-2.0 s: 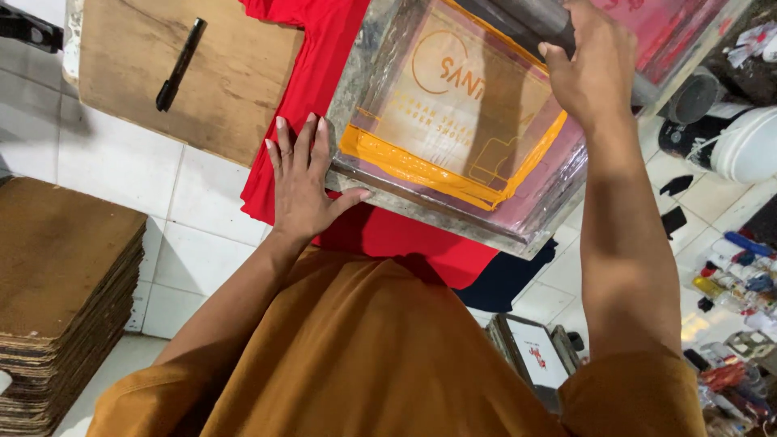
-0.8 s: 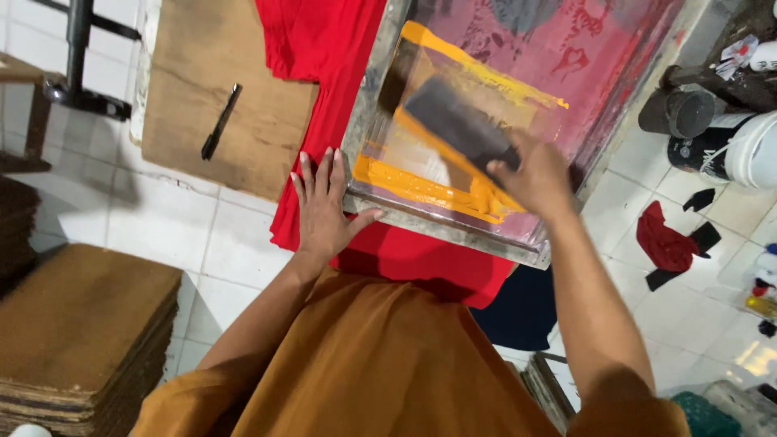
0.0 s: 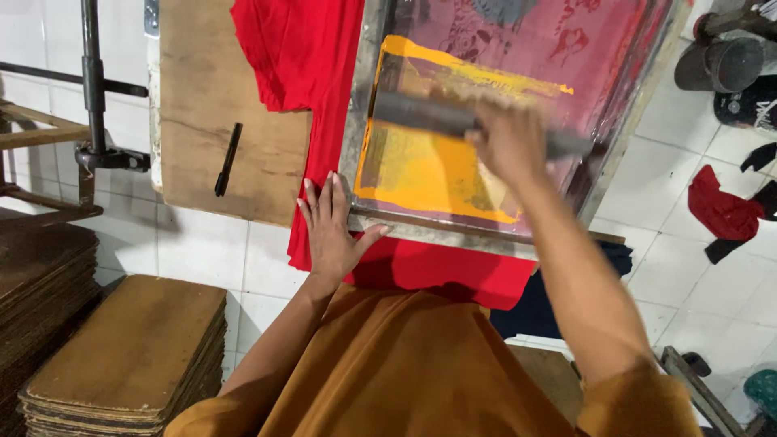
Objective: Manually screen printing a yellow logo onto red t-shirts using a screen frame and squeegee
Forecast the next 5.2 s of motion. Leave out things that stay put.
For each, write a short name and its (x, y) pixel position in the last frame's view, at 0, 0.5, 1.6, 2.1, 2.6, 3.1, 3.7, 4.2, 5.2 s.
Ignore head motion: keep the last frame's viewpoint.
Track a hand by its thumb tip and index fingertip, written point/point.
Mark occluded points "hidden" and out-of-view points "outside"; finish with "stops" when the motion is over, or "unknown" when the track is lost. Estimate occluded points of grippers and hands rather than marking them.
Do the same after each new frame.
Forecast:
grey squeegee: (474, 125) (465, 141) (472, 119) (437, 220) (435, 223) (488, 319) (582, 432) (581, 409) (435, 223)
screen printing frame: (504, 85) (504, 71) (503, 88) (489, 82) (490, 73) (638, 184) (753, 373) (758, 349) (490, 75)
left hand: (389, 233)/(337, 174) (389, 230)/(335, 173) (388, 232)/(333, 175) (378, 242)/(338, 171) (368, 234)/(330, 176) (418, 299)/(394, 243) (521, 390)/(539, 326) (509, 384)/(549, 336) (373, 235)/(329, 178)
right hand: (474, 140)/(474, 124) (472, 141)/(462, 125) (475, 133)/(461, 111) (429, 242)/(431, 220) (578, 194)/(567, 221) (658, 353)/(635, 359) unknown

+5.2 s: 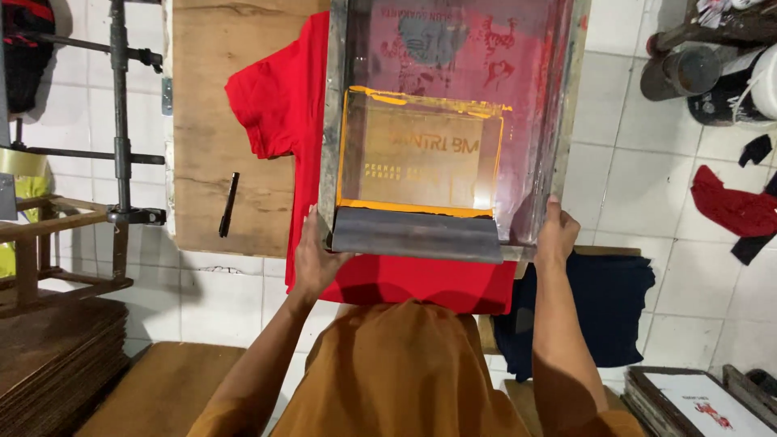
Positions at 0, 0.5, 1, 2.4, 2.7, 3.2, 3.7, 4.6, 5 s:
screen printing frame: (447, 103) (447, 111) (442, 115) (458, 106) (454, 104) (446, 121) (444, 150) stops
stack of red t-shirts: (407, 277) (407, 277) (407, 277) (407, 277) (407, 277) (407, 277) (407, 277) (397, 314) (400, 302)
left hand: (360, 252)/(315, 204) (354, 249)/(315, 203) (356, 250)/(316, 204) (358, 254)/(317, 205) (358, 255)/(314, 206) (357, 252)/(324, 203) (321, 267)/(256, 248) (286, 326)/(288, 328) (288, 326)/(288, 325)
right hand: (554, 200)/(547, 226) (558, 202)/(548, 225) (556, 205)/(537, 219) (559, 197)/(545, 210) (559, 196)/(543, 209) (561, 199)/(545, 223) (551, 261)/(539, 268) (483, 342)/(482, 344) (474, 357)/(480, 347)

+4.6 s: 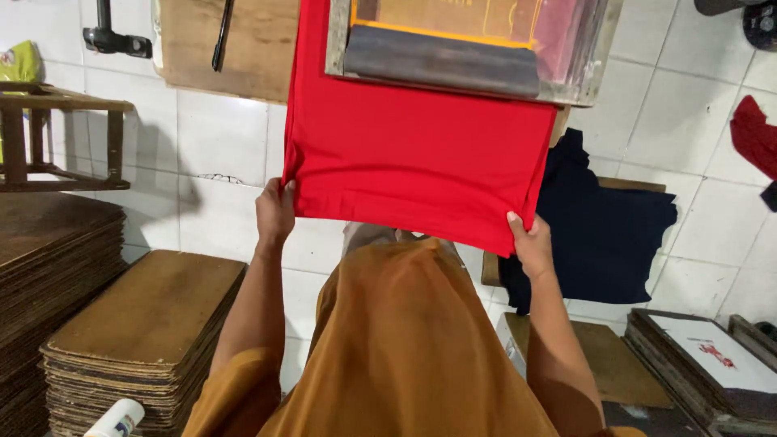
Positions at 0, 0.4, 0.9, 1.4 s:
screen printing frame: (471, 30) (471, 30) (471, 30) outside
stack of red t-shirts: (415, 146) (417, 148) (422, 128) (422, 128)
left hand: (289, 182)/(290, 188) (290, 184)/(290, 186) (346, 113)/(311, 47) (360, 85)/(334, 16)
right hand: (505, 207)/(503, 212) (494, 222)/(501, 215) (583, 116)/(607, 117) (578, 101)/(594, 98)

